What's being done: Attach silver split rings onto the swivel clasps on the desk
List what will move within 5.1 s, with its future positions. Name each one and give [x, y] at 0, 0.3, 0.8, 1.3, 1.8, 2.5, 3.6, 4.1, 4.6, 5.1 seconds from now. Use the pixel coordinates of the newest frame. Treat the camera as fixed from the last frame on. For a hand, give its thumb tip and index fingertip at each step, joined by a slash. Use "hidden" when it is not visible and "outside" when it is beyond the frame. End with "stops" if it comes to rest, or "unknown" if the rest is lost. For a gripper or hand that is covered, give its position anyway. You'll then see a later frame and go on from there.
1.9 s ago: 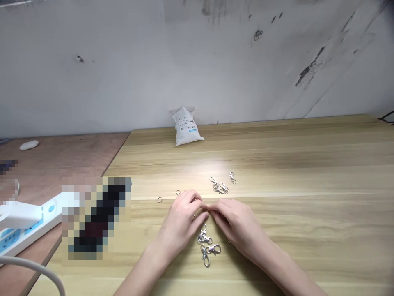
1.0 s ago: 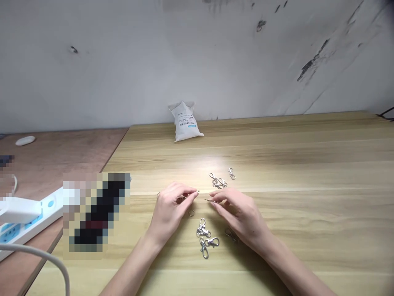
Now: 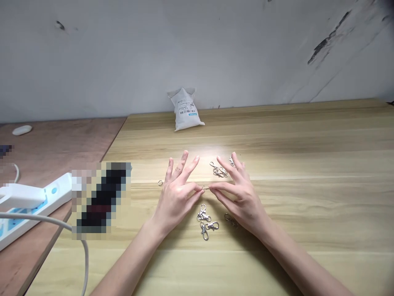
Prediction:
silver swivel clasp: [208, 188] [211, 181] [218, 179] [218, 182] hidden hidden hidden hidden hidden [210, 181]
left hand: [203, 188]/[200, 194] [203, 189]/[202, 194] [199, 186]/[197, 188] [200, 187]/[200, 189] [201, 188]/[201, 191] [204, 190]/[203, 193] [205, 191]/[207, 186] [200, 187]/[198, 191] [194, 200]/[193, 200] [193, 189]/[193, 191]
right hand: [215, 188]/[209, 189] [218, 184]/[214, 184] [221, 182]/[221, 181] [223, 180]/[221, 185] [214, 189]/[211, 190] [208, 194]/[207, 187] [213, 191]/[208, 190] [214, 192]/[210, 194] [212, 208]/[206, 205] [203, 211]/[200, 212]

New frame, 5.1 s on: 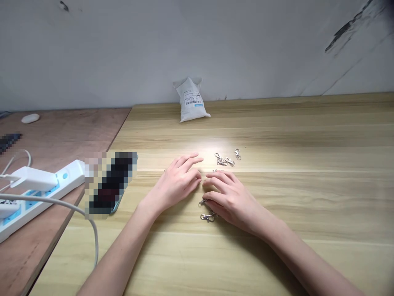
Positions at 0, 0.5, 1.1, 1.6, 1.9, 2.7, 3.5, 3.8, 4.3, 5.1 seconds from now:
small silver split ring: hidden hidden [199, 177] [203, 179] [202, 179] [204, 182] [206, 182] stops
silver swivel clasp: [205, 197] [203, 196] [207, 183] [204, 186] [203, 189] [206, 186] [208, 184] [208, 184] stops
left hand: [198, 178]/[198, 180] [197, 178]/[198, 182] [197, 177]/[196, 177] [201, 179]/[199, 178] [200, 178]/[200, 177] [202, 181]/[200, 183] [203, 182]/[208, 185] [200, 182]/[206, 185] [201, 184]/[206, 185] [202, 186]/[206, 187]
right hand: [207, 198]/[205, 199] [208, 194]/[204, 195] [213, 185]/[209, 186] [210, 188]/[205, 190] [209, 191]/[205, 192] [210, 189]/[204, 189] stops

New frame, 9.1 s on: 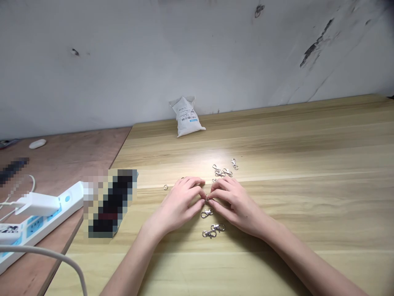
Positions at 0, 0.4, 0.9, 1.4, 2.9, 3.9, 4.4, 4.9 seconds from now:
silver swivel clasp: [207, 201] [207, 201] [207, 202] [208, 201] [210, 196] [207, 198] [209, 195] [210, 194]
left hand: [203, 201]/[206, 201] [203, 201]/[207, 201] [203, 201]/[207, 201] [203, 201]/[206, 201] [204, 197]/[209, 198] [203, 197]/[205, 200] [197, 195]/[200, 198] [202, 198]/[204, 200]

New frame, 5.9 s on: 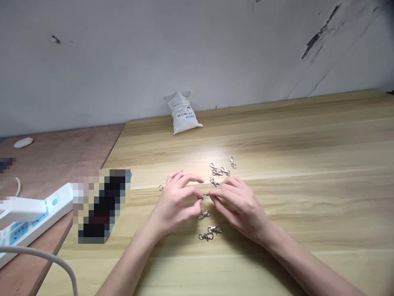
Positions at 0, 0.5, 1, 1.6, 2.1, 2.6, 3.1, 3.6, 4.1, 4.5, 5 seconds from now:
silver swivel clasp: [207, 195] [207, 195] [206, 196] [207, 196] [206, 197] [206, 197] [207, 201] [206, 201] [205, 201] [206, 203] [207, 206]
right hand: [215, 195]/[208, 196] [215, 198]/[206, 198] [215, 197]/[206, 198] [215, 197]/[205, 197] [215, 200]/[204, 201] [215, 198]/[206, 198] [213, 201]/[206, 202] [213, 201]/[206, 203] [213, 202]/[205, 204] [212, 202]/[206, 204] [213, 202]/[207, 207]

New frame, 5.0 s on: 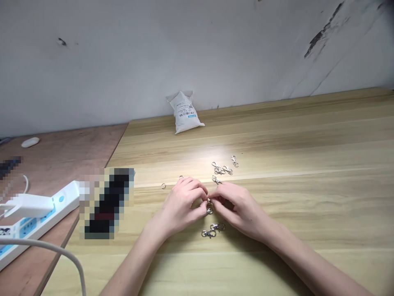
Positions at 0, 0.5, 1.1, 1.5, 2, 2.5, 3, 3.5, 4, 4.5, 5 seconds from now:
small silver split ring: [207, 198] [207, 198] [209, 196] [210, 196] [211, 194] [210, 195] [209, 194] [199, 185] [203, 189] [204, 191] [205, 191]
silver swivel clasp: [209, 204] [209, 204] [210, 204] [210, 204] [210, 204] [210, 204] [210, 204] [203, 207] [206, 198] [209, 193] [208, 193]
left hand: [205, 202]/[206, 204] [205, 202]/[206, 204] [204, 199]/[209, 201] [206, 198]/[210, 202] [206, 197]/[211, 199] [205, 196]/[210, 199] [205, 194]/[209, 197] [194, 187]/[197, 190] [199, 191]/[202, 193] stops
right hand: [215, 199]/[210, 205] [215, 199]/[211, 205] [216, 196]/[206, 197] [216, 196]/[208, 199] [218, 194]/[210, 197] [218, 195]/[208, 196] [217, 194]/[207, 195] [210, 207]/[205, 207] [214, 197]/[208, 201] [214, 193]/[210, 197] [213, 194]/[206, 196]

